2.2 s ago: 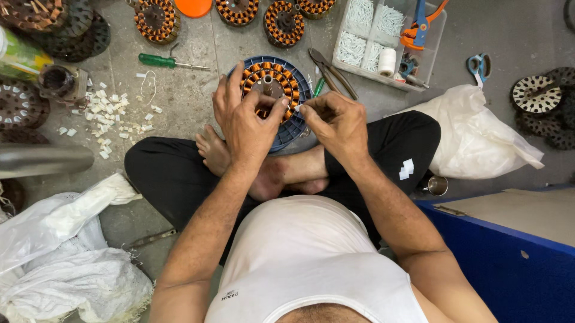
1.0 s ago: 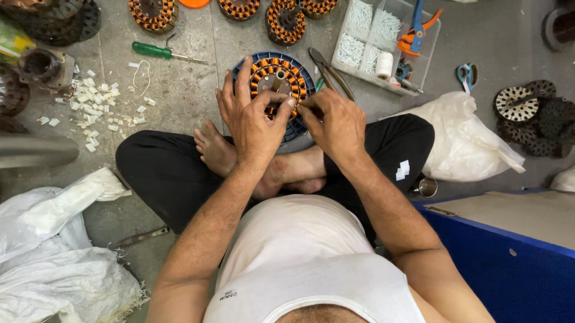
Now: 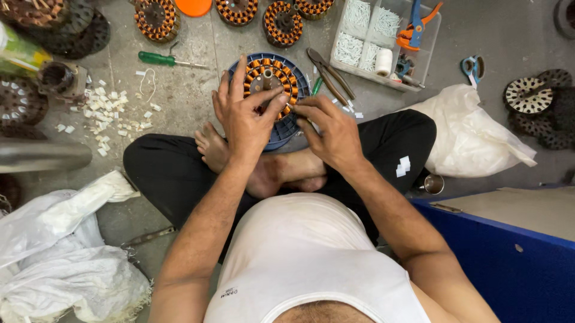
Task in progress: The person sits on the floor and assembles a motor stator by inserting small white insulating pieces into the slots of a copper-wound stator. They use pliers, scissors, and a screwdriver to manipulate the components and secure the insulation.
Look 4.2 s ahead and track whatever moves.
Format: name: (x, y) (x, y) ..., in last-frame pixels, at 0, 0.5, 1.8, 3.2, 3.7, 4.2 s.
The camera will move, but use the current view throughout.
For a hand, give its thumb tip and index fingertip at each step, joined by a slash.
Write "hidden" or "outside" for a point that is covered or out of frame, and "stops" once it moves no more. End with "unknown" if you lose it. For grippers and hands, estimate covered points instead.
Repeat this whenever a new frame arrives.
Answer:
copper-wound stator: (268, 87) (274, 75) stops
white insulating sleeve: hidden hidden hidden (357, 128) (355, 136) (332, 139)
left hand: (286, 99)/(279, 92) (275, 67)/(267, 75) (276, 141)/(254, 69) (352, 128)/(351, 123) (351, 139)/(350, 131) (327, 144)/(327, 135)
right hand: (302, 122)/(299, 107) (361, 122)/(363, 110) (326, 77)/(325, 75) (482, 59)/(491, 52) (475, 71)/(475, 67) unknown

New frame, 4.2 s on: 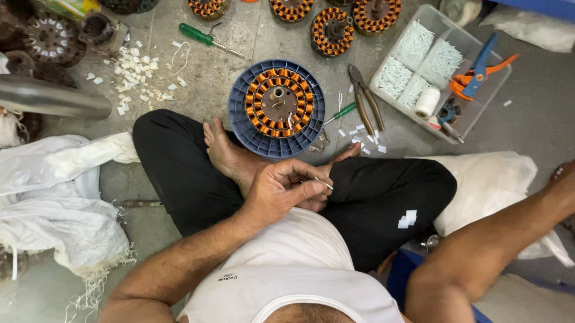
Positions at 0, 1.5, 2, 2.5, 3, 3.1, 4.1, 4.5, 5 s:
white insulating sleeve: (324, 183) (290, 117) (289, 116) (306, 103) (326, 88) (326, 89) (311, 98) (304, 100) hidden
left hand: (317, 187)/(321, 178) (264, 133)/(260, 116) (284, 130)/(280, 107) (299, 115)/(294, 107) (302, 113)/(297, 106) (303, 112)/(297, 105) (301, 112)/(296, 106) (297, 115)/(293, 106) (284, 113)/(287, 100)

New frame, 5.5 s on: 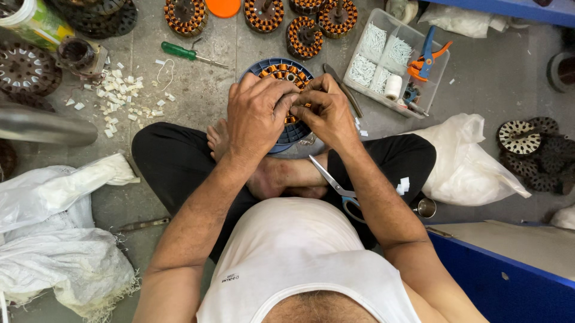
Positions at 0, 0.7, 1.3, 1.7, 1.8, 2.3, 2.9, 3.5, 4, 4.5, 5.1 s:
white insulating sleeve: hidden hidden hidden hidden hidden hidden hidden hidden (337, 154) (331, 155) (350, 121)
left hand: (298, 96)/(294, 90) (295, 93)/(294, 88) (297, 91)/(296, 87) (278, 87)/(280, 78) (283, 96)/(285, 84) (307, 99)/(304, 93) (289, 84)/(284, 77) (287, 119)/(283, 112) (337, 159)/(338, 150) (329, 162)/(328, 159) (307, 110)/(301, 97)
right hand: (293, 110)/(297, 99) (296, 112)/(295, 100) (294, 112)/(295, 100) (376, 134)/(379, 125) (395, 142)/(398, 133) (403, 91)/(406, 84) (374, 59)/(379, 55) (396, 37)/(400, 29) (347, 160)/(350, 142) (341, 166)/(342, 150) (347, 132)/(349, 111)

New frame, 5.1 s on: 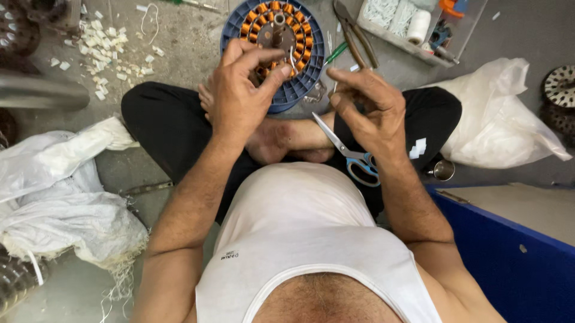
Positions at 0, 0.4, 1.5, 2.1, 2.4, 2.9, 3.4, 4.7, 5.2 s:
copper-wound stator: (277, 38) (277, 38) (277, 38) (277, 38) (277, 38) (277, 38) (277, 38) (275, 49) (276, 50)
white insulating sleeve: (335, 86) (326, 73) (311, 34) (307, 37) (301, 42) (293, 51) hidden hidden hidden
left hand: (287, 75)/(279, 58) (288, 66)/(285, 54) (297, 60)/(294, 46) (299, 62)/(295, 49) (297, 62)/(292, 47) (293, 69)/(290, 43) (284, 60)/(285, 52) (257, 20)/(261, 19) (260, 18)/(261, 17)
right hand: (333, 100)/(333, 74) (323, 89)/(325, 60) (310, 46)/(317, 15) (304, 48)/(309, 19) (301, 52)/(305, 24) (294, 60)/outside (293, 74)/outside (284, 88)/(284, 68) (282, 89)/(285, 66)

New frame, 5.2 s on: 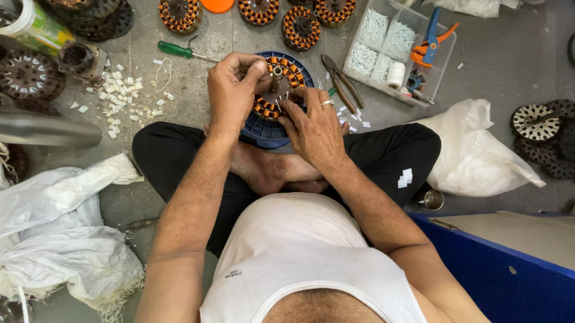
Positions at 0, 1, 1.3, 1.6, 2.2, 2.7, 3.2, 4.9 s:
left hand: (262, 62)/(263, 61) (274, 90)/(269, 81) (288, 100)/(285, 90) (281, 90)/(279, 85) (281, 87)/(279, 84) (282, 88)/(279, 84) (227, 53)/(226, 44) (240, 81)/(231, 81)
right hand: (281, 121)/(283, 101) (282, 105)/(285, 95) (286, 104)/(289, 95) (284, 105)/(287, 96) (284, 110)/(289, 104) (280, 109)/(288, 105) (295, 100)/(298, 91) outside

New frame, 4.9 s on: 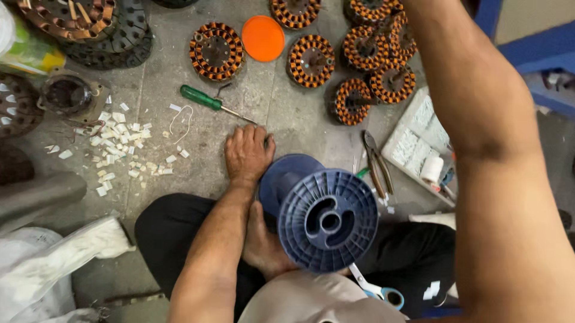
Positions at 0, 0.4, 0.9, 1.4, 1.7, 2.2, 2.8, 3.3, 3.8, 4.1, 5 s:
copper-wound stator: (351, 101) (351, 101) (351, 101) (352, 101) (392, 116) (418, 285) (356, 245) (353, 240) (352, 242) (359, 238) (361, 231)
left hand: (272, 137)/(262, 135) (273, 141)/(262, 140) (277, 141)/(267, 139) (275, 135)/(265, 136) (275, 134)/(264, 131) (247, 171)/(243, 171) (333, 270)/(322, 247) (340, 268)/(332, 254) (335, 268)/(323, 248) (339, 259)/(328, 237) (368, 257)/(359, 246)
right hand: (347, 2)/outside (304, 10)/(306, 2) (348, 49)/(348, 36) (362, 102)/(365, 98) (407, 111)/(411, 104) (428, 250)/(433, 213) (357, 237)/(354, 213) (359, 241)/(353, 219) (364, 252)/(361, 235) (367, 241)/(371, 221) (412, 258)/(420, 232)

